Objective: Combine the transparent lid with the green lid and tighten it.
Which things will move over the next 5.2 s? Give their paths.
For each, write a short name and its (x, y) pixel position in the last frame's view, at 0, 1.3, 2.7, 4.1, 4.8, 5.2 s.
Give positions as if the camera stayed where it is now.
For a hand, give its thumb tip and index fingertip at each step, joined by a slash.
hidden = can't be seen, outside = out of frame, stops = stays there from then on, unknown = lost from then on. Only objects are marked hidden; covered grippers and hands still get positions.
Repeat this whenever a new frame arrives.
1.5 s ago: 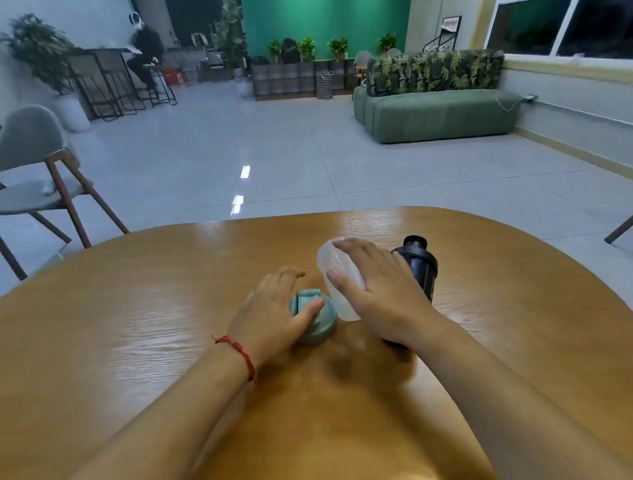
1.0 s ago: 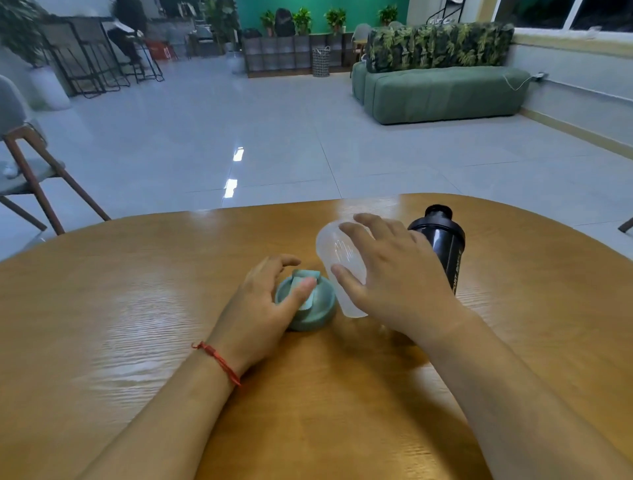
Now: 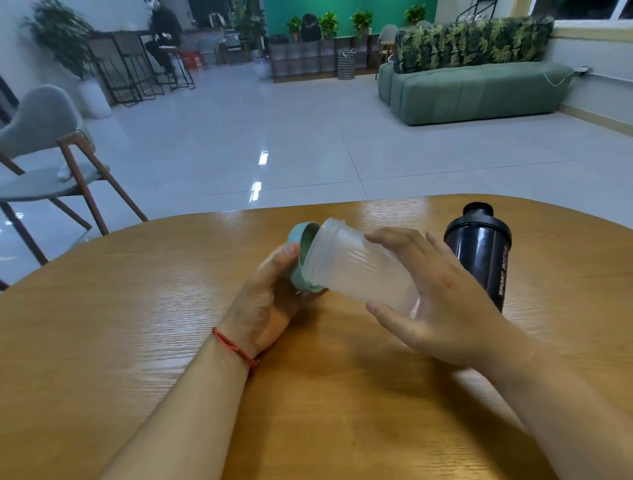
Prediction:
green shaker lid: (304, 256) (233, 265) (249, 276) (240, 278) (248, 281) (254, 240)
translucent plastic shaker cup: (361, 269) (306, 267) (318, 279) (304, 277) (321, 295) (317, 271)
left hand: (304, 248)/(320, 240) (254, 273)/(259, 237) (261, 269)/(280, 251) (244, 252)/(275, 255) (263, 279)/(273, 254) (268, 265)/(263, 225)
right hand: (371, 305)/(366, 240) (320, 279)/(339, 228) (329, 325)/(343, 258) (322, 324)/(337, 242) (345, 285)/(347, 296) (349, 262)/(331, 263)

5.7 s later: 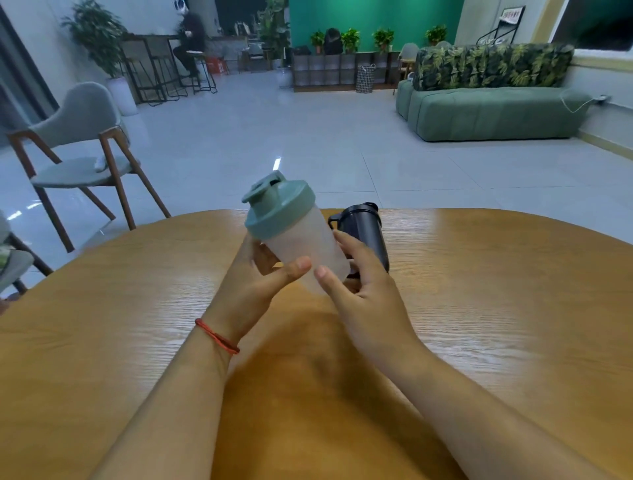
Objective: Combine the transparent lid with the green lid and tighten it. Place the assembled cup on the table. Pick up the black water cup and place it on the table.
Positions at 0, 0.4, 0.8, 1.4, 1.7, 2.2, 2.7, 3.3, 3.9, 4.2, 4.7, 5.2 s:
green shaker lid: (279, 206) (203, 203) (171, 186) (164, 192) stops
translucent plastic shaker cup: (309, 251) (212, 243) (179, 224) (179, 230) stops
black shaker bottle: (363, 237) (363, 237) (363, 237) (363, 237) (363, 237) (363, 237) (356, 242) (349, 221) (253, 198) (232, 198) (228, 208) (220, 207)
left hand: (307, 264)/(288, 225) (210, 252)/(186, 224) (170, 244)/(154, 212) (170, 251)/(149, 238) (207, 255)/(195, 243) (343, 262)/(335, 239) (344, 260)/(335, 236) (319, 258)/(316, 224) (230, 247)/(228, 215) (162, 238)/(157, 223) (127, 237)/(141, 234) (140, 234)/(156, 231)
right hand: (320, 264)/(333, 228) (209, 252)/(232, 212) (182, 234)/(200, 199) (193, 235)/(208, 202) (233, 250)/(233, 219) (388, 245)/(400, 228) (371, 241)/(377, 228) (337, 253)/(357, 222) (234, 235)/(257, 204) (217, 228)/(238, 195) (219, 232)/(235, 201) (214, 235)/(231, 197)

